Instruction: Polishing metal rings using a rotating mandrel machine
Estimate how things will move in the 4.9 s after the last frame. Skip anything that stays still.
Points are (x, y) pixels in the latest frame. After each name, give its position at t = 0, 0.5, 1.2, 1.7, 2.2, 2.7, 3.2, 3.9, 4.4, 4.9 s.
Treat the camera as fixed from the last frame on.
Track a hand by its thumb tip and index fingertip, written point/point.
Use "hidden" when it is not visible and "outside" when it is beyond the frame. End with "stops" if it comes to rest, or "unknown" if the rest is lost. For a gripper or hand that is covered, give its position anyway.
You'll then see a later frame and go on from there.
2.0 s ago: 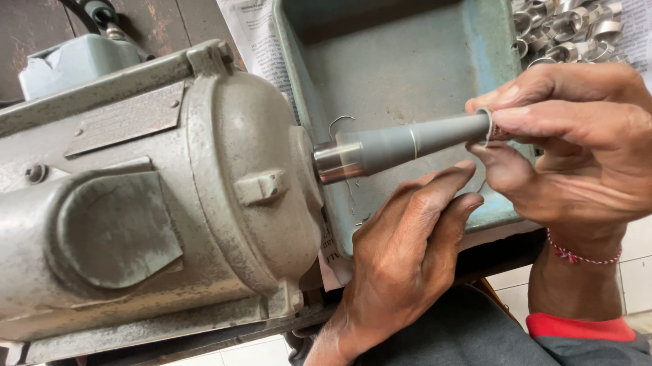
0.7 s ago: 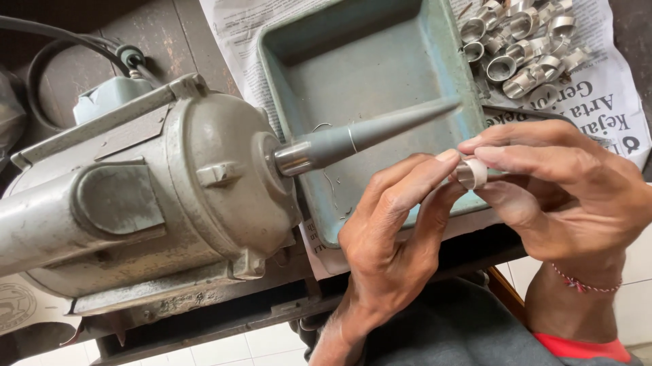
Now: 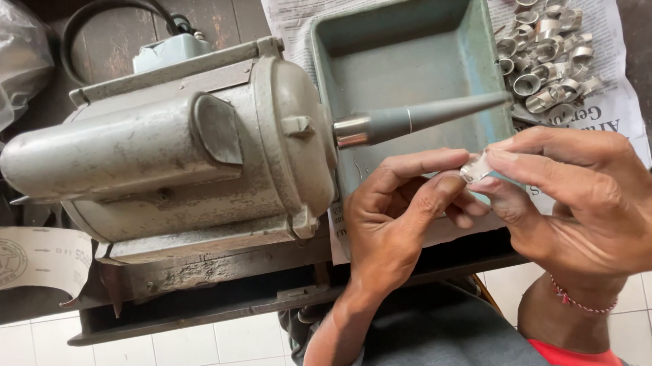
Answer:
silver metal ring: (476, 169) (459, 161) (518, 136) (526, 110) (498, 111) (485, 114) (483, 116) (479, 117) stops
left hand: (455, 181)/(461, 159) (436, 172)/(441, 157) (445, 172)/(449, 159) (449, 172)/(454, 159) (449, 167)/(456, 148) (446, 165)/(450, 144) (454, 171)/(450, 136) (453, 170)/(450, 127) (452, 172)/(449, 124) (451, 176)/(461, 134)
right hand: (486, 176)/(510, 158) (458, 178)/(489, 148) (506, 157)/(540, 120) (502, 123)/(553, 92) (475, 121)/(504, 97) (465, 124)/(492, 95) (468, 127)/(493, 94) (464, 127)/(491, 97) (460, 120)/(501, 83) (459, 129)/(501, 84)

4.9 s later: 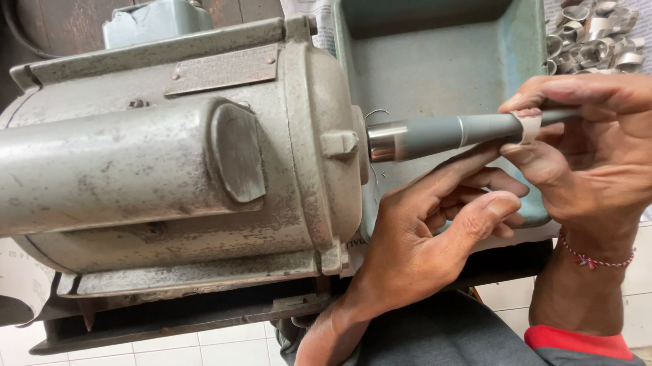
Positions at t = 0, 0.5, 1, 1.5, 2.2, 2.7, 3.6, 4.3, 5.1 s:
silver metal ring: (528, 126) (527, 124) (537, 124) (580, 121) (562, 120) (542, 120) (537, 121) (534, 128) (583, 121)
left hand: (506, 200)/(515, 148) (507, 203)/(515, 144) (517, 216)/(518, 143) (527, 210)/(529, 153) (528, 211)/(528, 156) (526, 212)/(529, 158) (526, 211)/(527, 160) (526, 212)/(530, 167) (530, 214)/(531, 158)
right hand: (505, 139)/(565, 91) (505, 137)/(568, 88) (516, 135)/(577, 89) (569, 130)/(608, 104) (541, 131)/(576, 104) (522, 126)/(578, 95) (517, 126)/(578, 91) (506, 132)/(559, 100) (579, 127)/(626, 95)

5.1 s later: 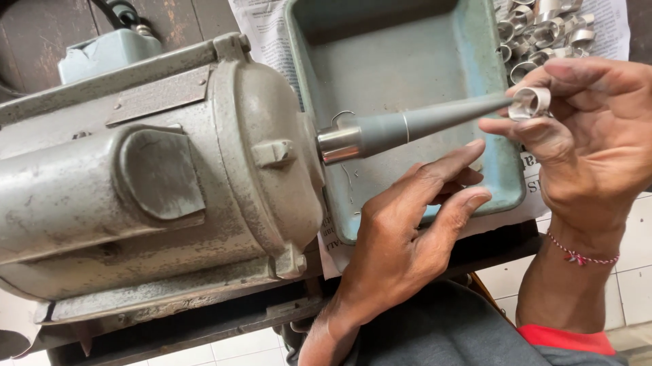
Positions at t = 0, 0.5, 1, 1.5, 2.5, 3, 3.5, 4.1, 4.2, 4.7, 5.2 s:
silver metal ring: (530, 104) (494, 164) (482, 181) (477, 187) (464, 174) (464, 167) (478, 153) (487, 161) (487, 162) (500, 164) (548, 145)
left hand: (482, 200)/(477, 146) (487, 191)/(471, 139) (472, 198)/(467, 157) (473, 212)/(464, 162) (444, 177)/(441, 160) (449, 178)/(439, 150) (453, 181)/(445, 161) (458, 179)/(450, 162) (457, 180)/(450, 161) (472, 183)/(472, 163) (476, 187)/(475, 165)
right hand: (526, 110)/(566, 74) (509, 175)/(521, 157) (542, 182)/(522, 165) (522, 201)/(520, 182) (484, 178)/(495, 154) (470, 185)/(473, 162) (506, 149)/(493, 128) (512, 152)/(493, 134) (510, 153)/(494, 136) (492, 171)/(507, 140) (535, 167)/(568, 123)

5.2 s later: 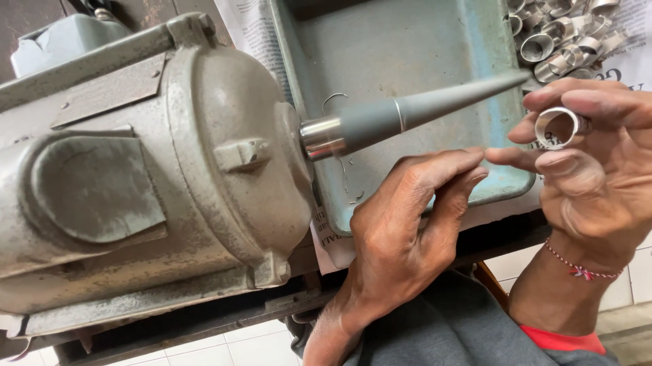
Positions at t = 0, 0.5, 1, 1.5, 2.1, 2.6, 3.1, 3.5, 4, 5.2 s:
silver metal ring: (560, 128) (560, 76) (525, 90) (500, 95) (486, 95) (488, 100) (488, 99) (489, 102) (527, 87) hidden
right hand: (545, 154)/(584, 103) (543, 87)/(573, 46) (502, 108)/(535, 58) (475, 111)/(492, 69) (460, 116)/(494, 74) (464, 116)/(492, 75) (465, 118)/(501, 74) (463, 122)/(501, 71) (504, 108)/(544, 59) outside

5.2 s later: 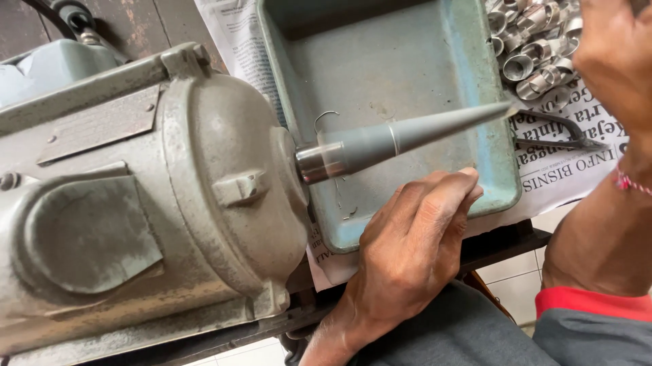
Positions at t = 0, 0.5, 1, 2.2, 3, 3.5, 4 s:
silver metal ring: hidden hidden hidden (515, 106) (468, 121) (461, 120) (441, 125)
left hand: (466, 195)/(470, 178) (470, 204)/(467, 184) (465, 205)/(466, 187) (462, 200)/(470, 187) (463, 204)/(464, 184) (458, 205)/(463, 189) (457, 206)/(466, 187)

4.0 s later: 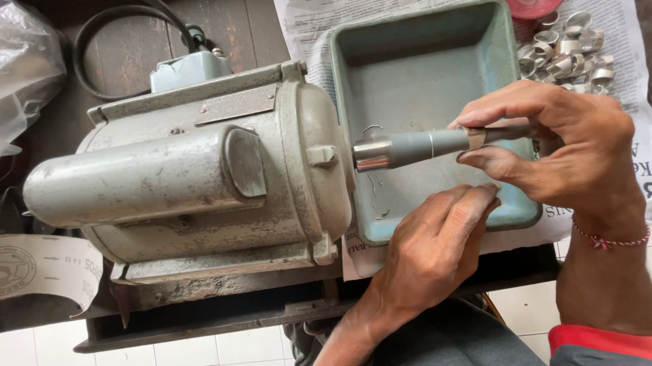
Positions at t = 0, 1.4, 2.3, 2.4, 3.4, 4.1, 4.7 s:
silver metal ring: (474, 138) (477, 137) (459, 142) (458, 143) (450, 143) stops
right hand: (457, 153)/(474, 116) (458, 153)/(476, 116) (438, 149)/(463, 129) (437, 150)/(460, 128) (443, 145)/(451, 131) (444, 153)/(447, 124) (445, 154)/(445, 121)

